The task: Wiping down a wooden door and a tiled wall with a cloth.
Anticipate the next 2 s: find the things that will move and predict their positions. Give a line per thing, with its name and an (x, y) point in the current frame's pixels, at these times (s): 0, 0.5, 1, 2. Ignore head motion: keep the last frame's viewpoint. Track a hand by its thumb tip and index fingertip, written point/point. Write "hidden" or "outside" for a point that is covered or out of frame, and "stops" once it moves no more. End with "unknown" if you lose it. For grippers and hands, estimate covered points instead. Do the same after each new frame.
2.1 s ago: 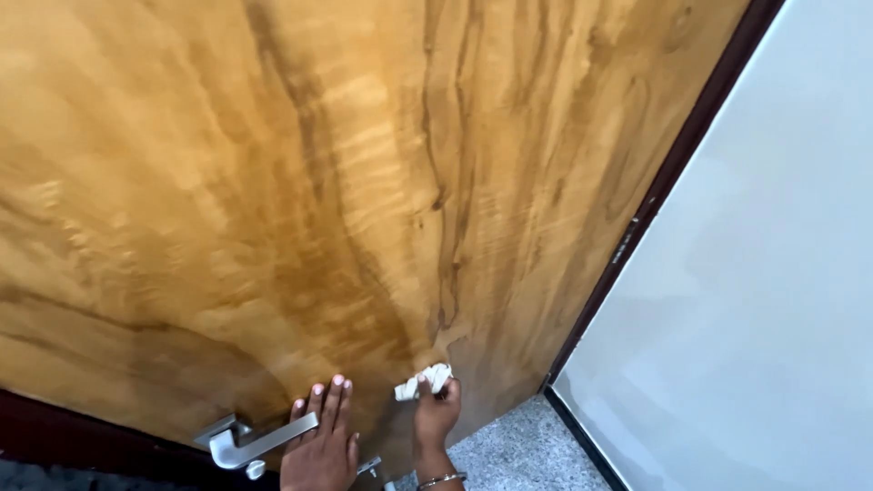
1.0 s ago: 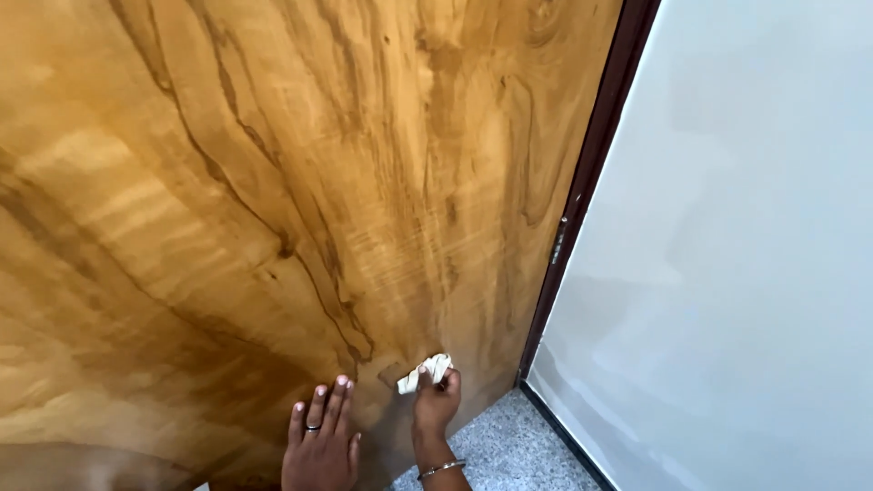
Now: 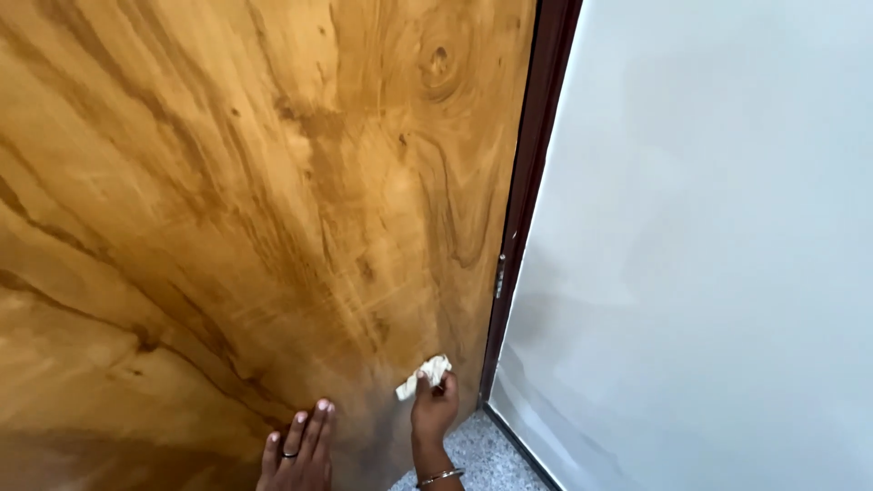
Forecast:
crumpled white cloth: (427, 374) (463, 348) (474, 311) (480, 257)
left hand: (328, 442)/(331, 406) (367, 399)/(366, 378) (360, 362)/(361, 347) (278, 378)/(241, 339)
right hand: (422, 377)/(431, 375) (458, 350)/(470, 348) (469, 316)/(483, 309) (475, 263)/(492, 253)

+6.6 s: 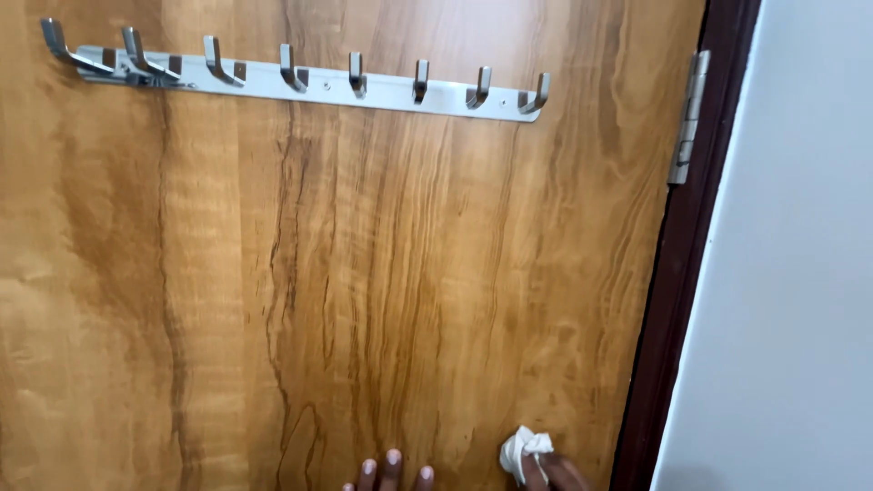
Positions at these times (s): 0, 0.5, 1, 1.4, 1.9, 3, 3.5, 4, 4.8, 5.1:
crumpled white cloth: (524, 451) (514, 417) (511, 374) (508, 346) (547, 279) (542, 215) (535, 137) (568, 106) (556, 112) (596, 58)
right hand: (528, 461)/(537, 460) (514, 434)/(525, 429) (521, 410)/(513, 379) (517, 377)/(509, 350) (552, 312)/(555, 275) (536, 229)/(545, 209) (533, 155)/(539, 137) (565, 122)/(574, 102) (557, 127)/(564, 113) (595, 74)/(597, 60)

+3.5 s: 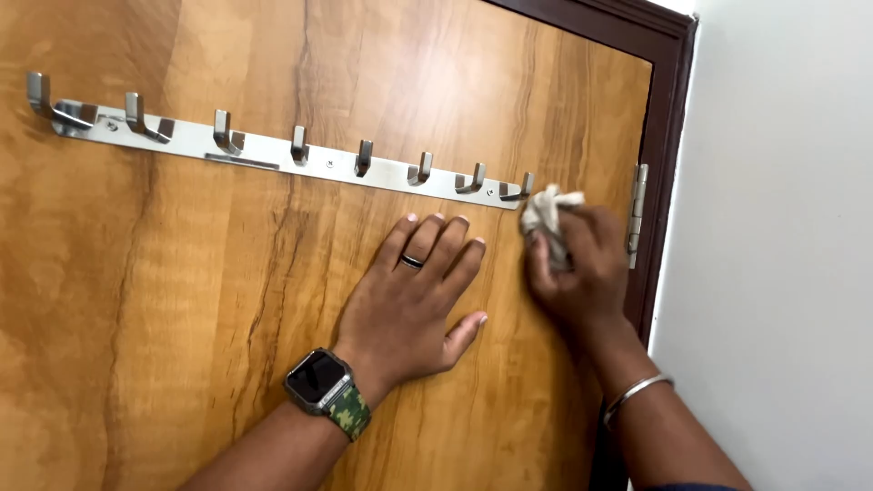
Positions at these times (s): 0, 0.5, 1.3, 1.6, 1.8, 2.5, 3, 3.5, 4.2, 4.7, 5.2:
crumpled white cloth: (547, 217) (574, 191) (561, 195) (596, 153) (565, 163) (605, 100) (588, 65) (565, 43) (634, 99) (621, 151) (601, 203)
right hand: (543, 232)/(552, 217) (570, 205)/(581, 189) (561, 208)/(570, 197) (593, 166)/(597, 155) (563, 177)/(568, 166) (603, 115)/(607, 106) (585, 80)/(595, 65) (564, 63)/(571, 43) (628, 112)/(637, 104) (610, 166)/(622, 153) (593, 218)/(599, 201)

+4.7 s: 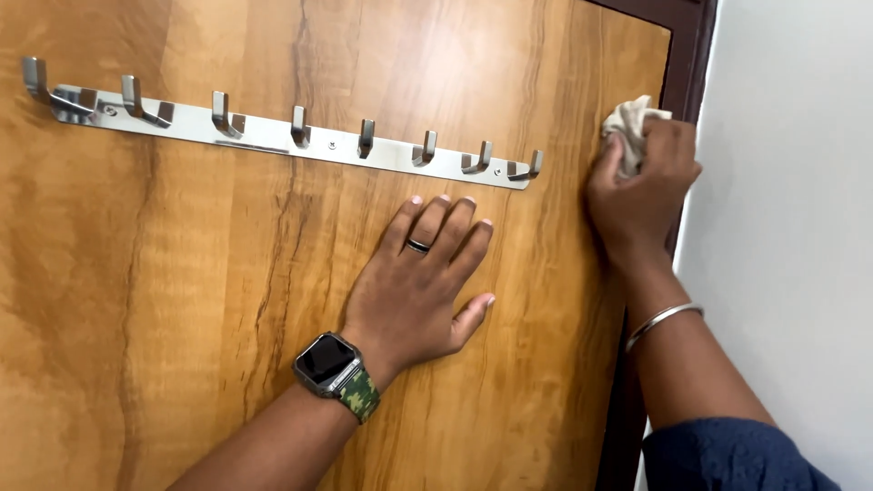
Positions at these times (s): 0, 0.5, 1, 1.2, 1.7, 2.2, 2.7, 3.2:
crumpled white cloth: (629, 128) (607, 182) (566, 250) (600, 264) (610, 313) (595, 365) (571, 430) outside
right hand: (618, 144)/(630, 130) (599, 198)/(606, 181) (559, 271)/(569, 248) (590, 281)/(605, 265) (600, 327)/(613, 310) (588, 376)/(599, 361) (557, 450)/(569, 432) outside

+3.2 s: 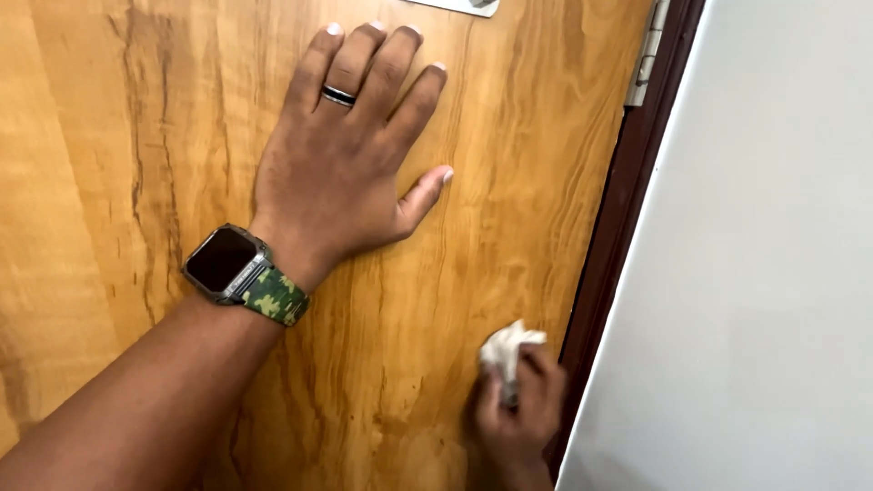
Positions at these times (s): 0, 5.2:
left hand: (437, 155)/(421, 58) (453, 140)/(432, 32)

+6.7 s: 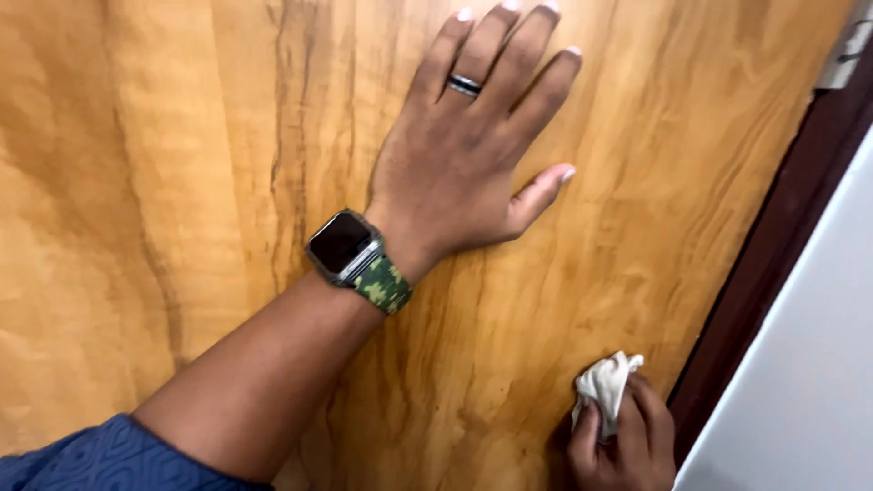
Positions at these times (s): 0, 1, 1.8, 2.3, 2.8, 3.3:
crumpled white cloth: (606, 386) (702, 299) (696, 240) (703, 177) (821, 9) outside
left hand: (565, 157)/(561, 41) (578, 149)/(573, 24) (574, 161)/(569, 35) (571, 170)/(566, 48) (571, 179)/(566, 55) (571, 184)/(569, 58)
right hand: (599, 407)/(617, 377) (682, 316)/(711, 284) (680, 263)/(709, 229) (692, 199)/(719, 160) (797, 51)/outside outside

